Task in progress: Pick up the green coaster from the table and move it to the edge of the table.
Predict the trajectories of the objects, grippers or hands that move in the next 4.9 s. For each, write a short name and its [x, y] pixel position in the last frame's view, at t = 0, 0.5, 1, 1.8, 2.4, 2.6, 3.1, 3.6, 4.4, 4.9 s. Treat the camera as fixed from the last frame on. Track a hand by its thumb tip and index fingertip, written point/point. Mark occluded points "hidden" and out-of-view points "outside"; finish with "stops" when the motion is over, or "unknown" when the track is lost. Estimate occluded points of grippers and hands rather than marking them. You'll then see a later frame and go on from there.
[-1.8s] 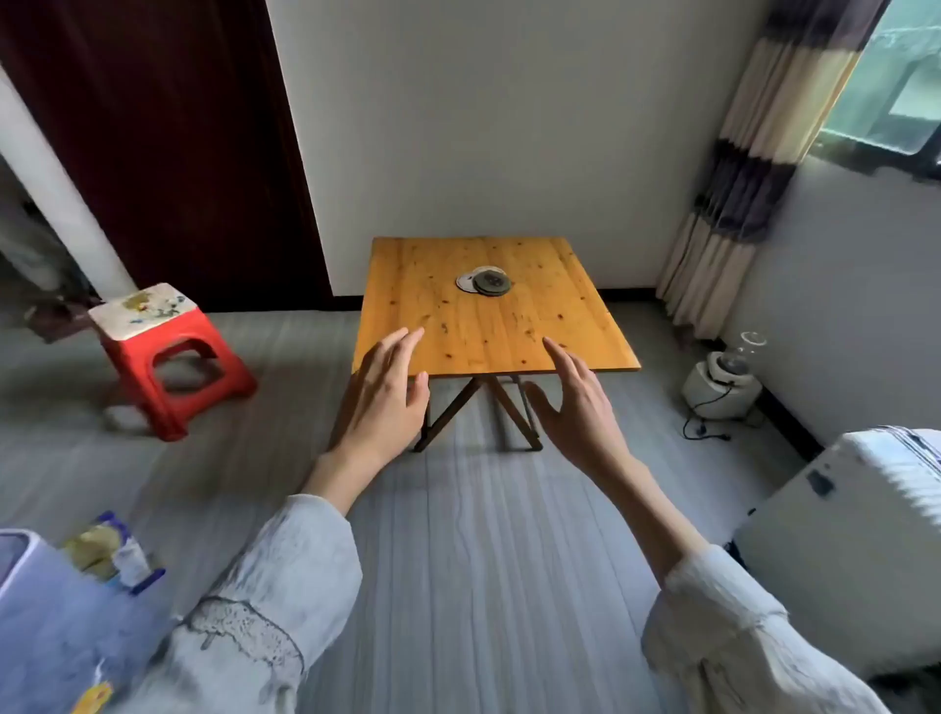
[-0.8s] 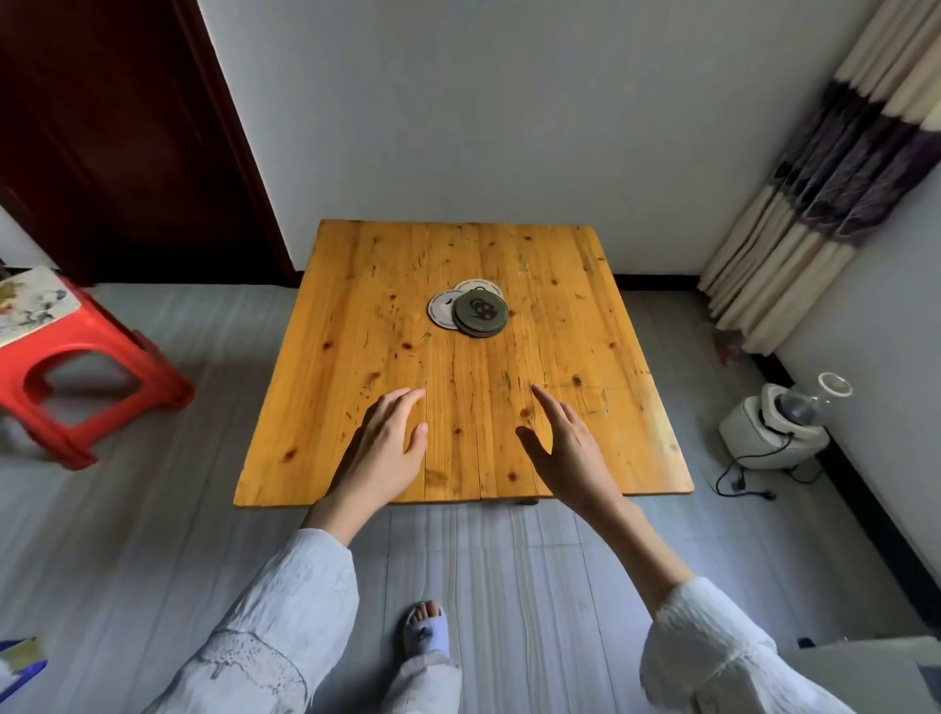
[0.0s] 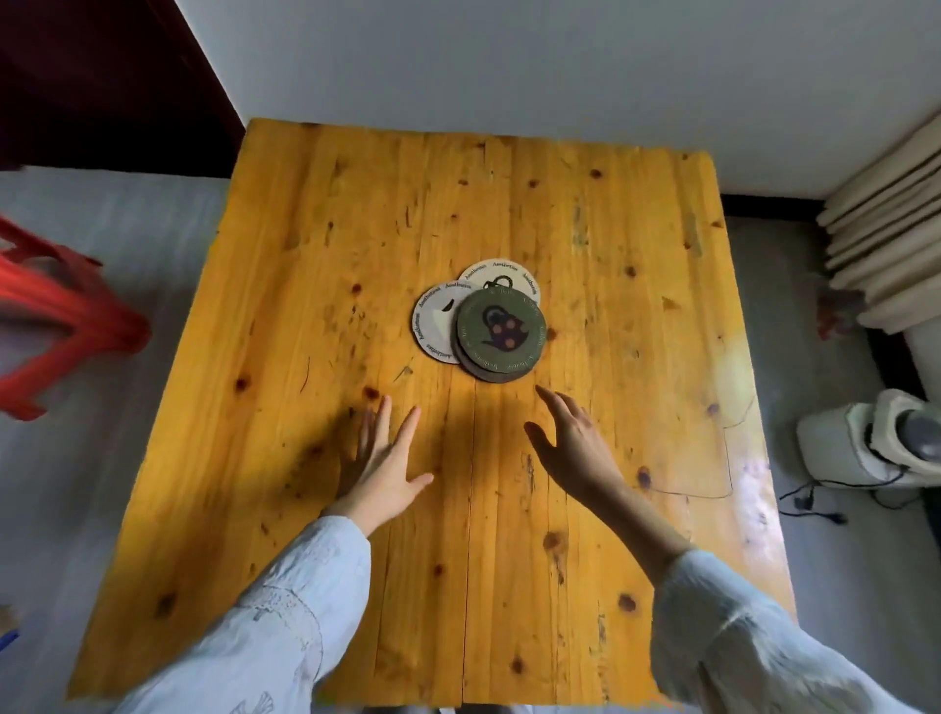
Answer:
green teapot coaster: [500, 328] [501, 326] [500, 324] [469, 551] [466, 561] [461, 588] [451, 626] stops
left hand: [432, 471]/[415, 399] [424, 483]/[404, 400] [426, 479]/[403, 400] [414, 491]/[404, 438] [404, 626]/[414, 567] [402, 637]/[415, 576] [385, 638]/[406, 578] [397, 651]/[421, 591] [397, 640]/[426, 587] [395, 641]/[411, 579]
right hand: [527, 423]/[538, 379] [480, 372]/[498, 325] [501, 370]/[498, 333] [479, 617]/[474, 592] [483, 540]/[480, 499] [488, 569]/[487, 527] [510, 620]/[508, 587] [508, 633]/[503, 608] [508, 635]/[507, 614] [509, 637]/[508, 622]

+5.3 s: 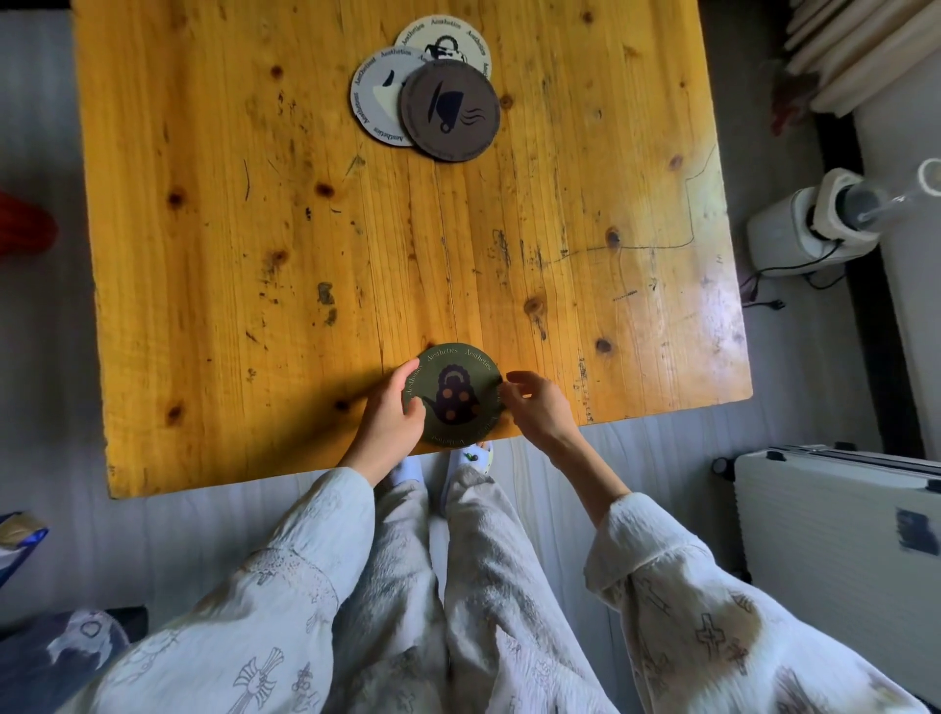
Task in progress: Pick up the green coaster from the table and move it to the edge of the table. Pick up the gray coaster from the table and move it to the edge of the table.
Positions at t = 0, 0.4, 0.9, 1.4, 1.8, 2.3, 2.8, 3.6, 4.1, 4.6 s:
gray-brown coffee cup coaster: [450, 110] [450, 110] [450, 110] [450, 110] [450, 110] [450, 110] [450, 110] [450, 110] [452, 123] [585, 125]
left hand: [418, 396]/[420, 356] [475, 367]/[485, 347] [822, 327]/[812, 308] outside outside [914, 81]/[892, 79] [796, 109]/[769, 106] [592, 187]/[507, 186] [585, 196]/[509, 188] [584, 196]/[511, 196]
right hand: [508, 381]/[509, 375] [591, 384]/[575, 385] outside outside outside outside outside/[800, 11] [512, 69]/[481, 70] [463, 135]/[401, 125] [599, 126]/[542, 128]

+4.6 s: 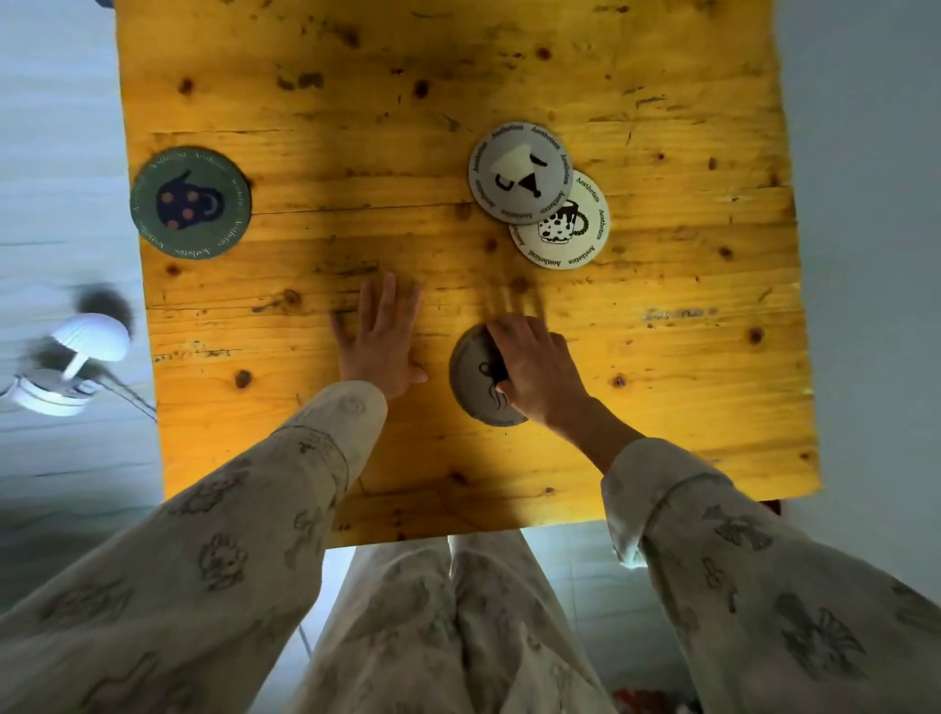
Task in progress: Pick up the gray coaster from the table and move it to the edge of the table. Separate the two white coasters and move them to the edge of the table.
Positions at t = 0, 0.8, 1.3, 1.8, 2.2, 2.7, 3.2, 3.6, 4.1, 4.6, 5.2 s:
gray-brown coffee cup coaster: [500, 374] [503, 463] [499, 464] [505, 456] [502, 466] stops
white kettle coaster: [520, 172] [520, 172] [520, 172] [520, 172] [520, 172] [520, 172] [520, 172] [520, 172] [519, 174] [542, 179] [699, 237]
left hand: [424, 372]/[414, 281] [458, 462]/[467, 431] unknown
right hand: [498, 388]/[492, 322] [552, 474]/[537, 444] [532, 428]/[521, 401] [562, 460]/[550, 439] [561, 472]/[545, 450] [559, 471]/[546, 450] [554, 470]/[543, 451] [573, 370]/[574, 349] [499, 223]/[509, 172] [573, 228]/[555, 229] [761, 269]/[738, 264]

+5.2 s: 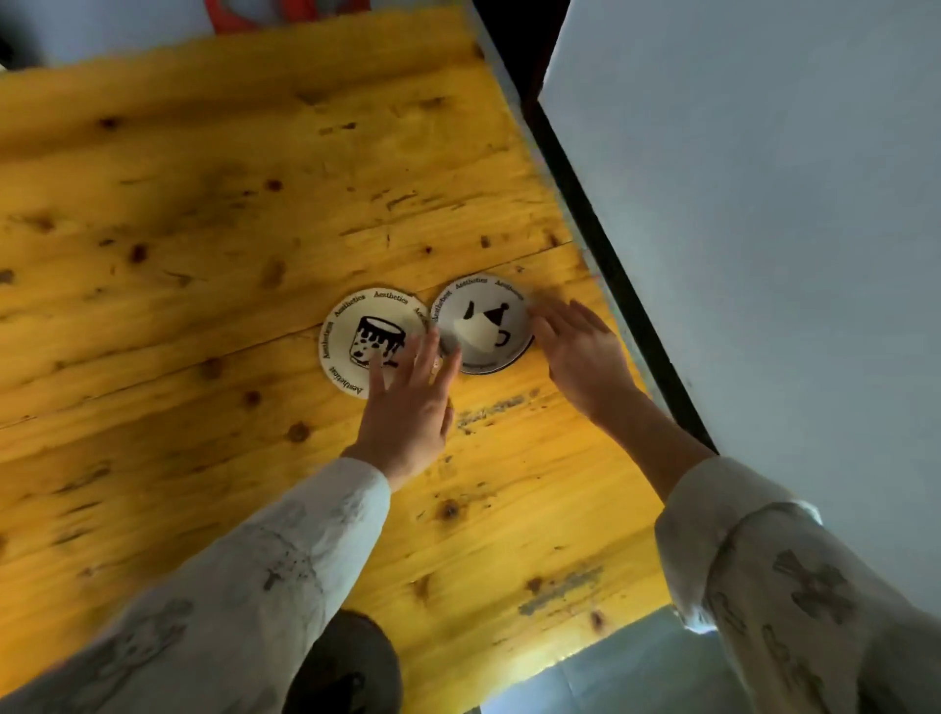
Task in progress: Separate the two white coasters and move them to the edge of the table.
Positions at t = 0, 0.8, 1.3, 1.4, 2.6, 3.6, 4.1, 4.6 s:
white kettle coaster: [481, 324] [516, 305] [507, 310] [506, 310] [526, 270] [530, 264] [533, 262] [527, 255]
left hand: [453, 398]/[457, 333] [520, 324]/[493, 261] [483, 337]/[466, 284] [474, 322]/[459, 278] [518, 307]/[494, 248] [519, 305]/[504, 250] [510, 304]/[488, 258] [183, 588]/[182, 528]
right hand: [556, 340]/[543, 336] [539, 352]/[558, 297] [569, 293]/[573, 267] [575, 291]/[579, 280] [594, 268]/[585, 255] [594, 270]/[583, 255] [574, 302]/[564, 293] [351, 501]/[351, 485]

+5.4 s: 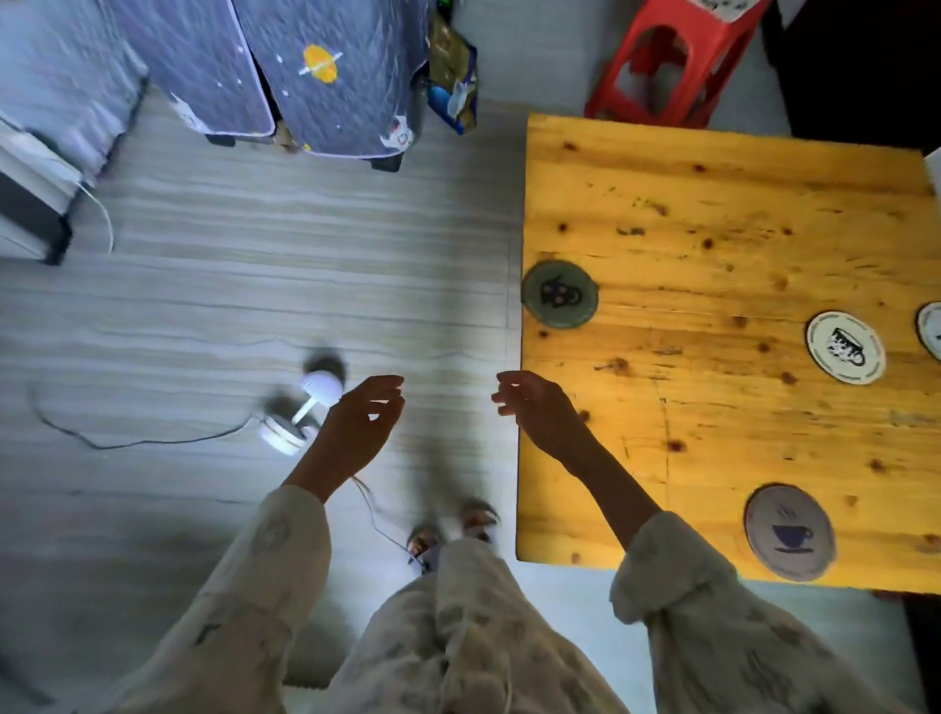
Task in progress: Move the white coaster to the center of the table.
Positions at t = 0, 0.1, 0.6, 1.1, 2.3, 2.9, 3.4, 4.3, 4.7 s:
cream-white mug coaster: [845, 347] [845, 347] [845, 347] [845, 347] [845, 347] [845, 347] [845, 347] [811, 316] [767, 242]
left hand: [398, 401]/[404, 385] [399, 374]/[405, 358] [425, 143]/[433, 139] [463, 1]/[474, 5] outside [881, 53]/[880, 74] [824, 221]/[875, 247] [796, 224]/[868, 252] [795, 188]/[811, 212]
right hand: [500, 385]/[494, 379] [491, 359]/[486, 355] [493, 153]/[490, 157] [522, 29]/[523, 38] outside [889, 91]/[875, 115] [853, 293]/[850, 319] [818, 287]/[847, 334] [776, 224]/[797, 262]

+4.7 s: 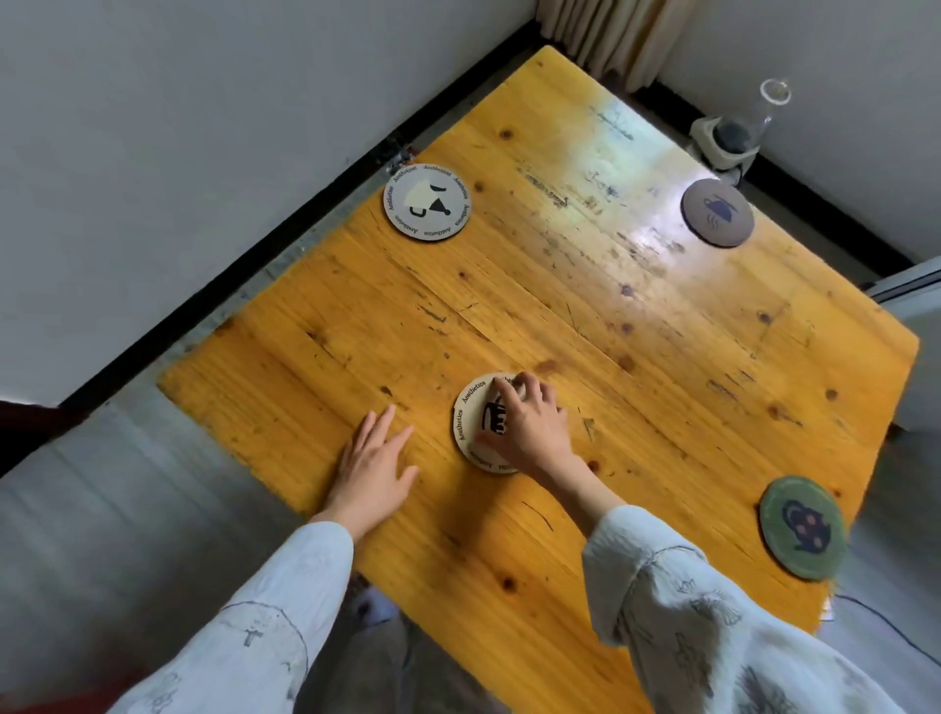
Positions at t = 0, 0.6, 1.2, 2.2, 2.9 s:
cream-white mug coaster: [498, 423] [424, 493] [412, 499] [417, 545] [420, 547]
left hand: [417, 460]/[412, 417] [369, 514]/[376, 470] [356, 530]/[355, 485] [355, 562]/[368, 525] [450, 537]/[444, 438]
right hand: [478, 434]/[499, 376] [458, 501]/[470, 484] [446, 477]/[450, 461] [463, 525]/[466, 505] [533, 509]/[569, 450]

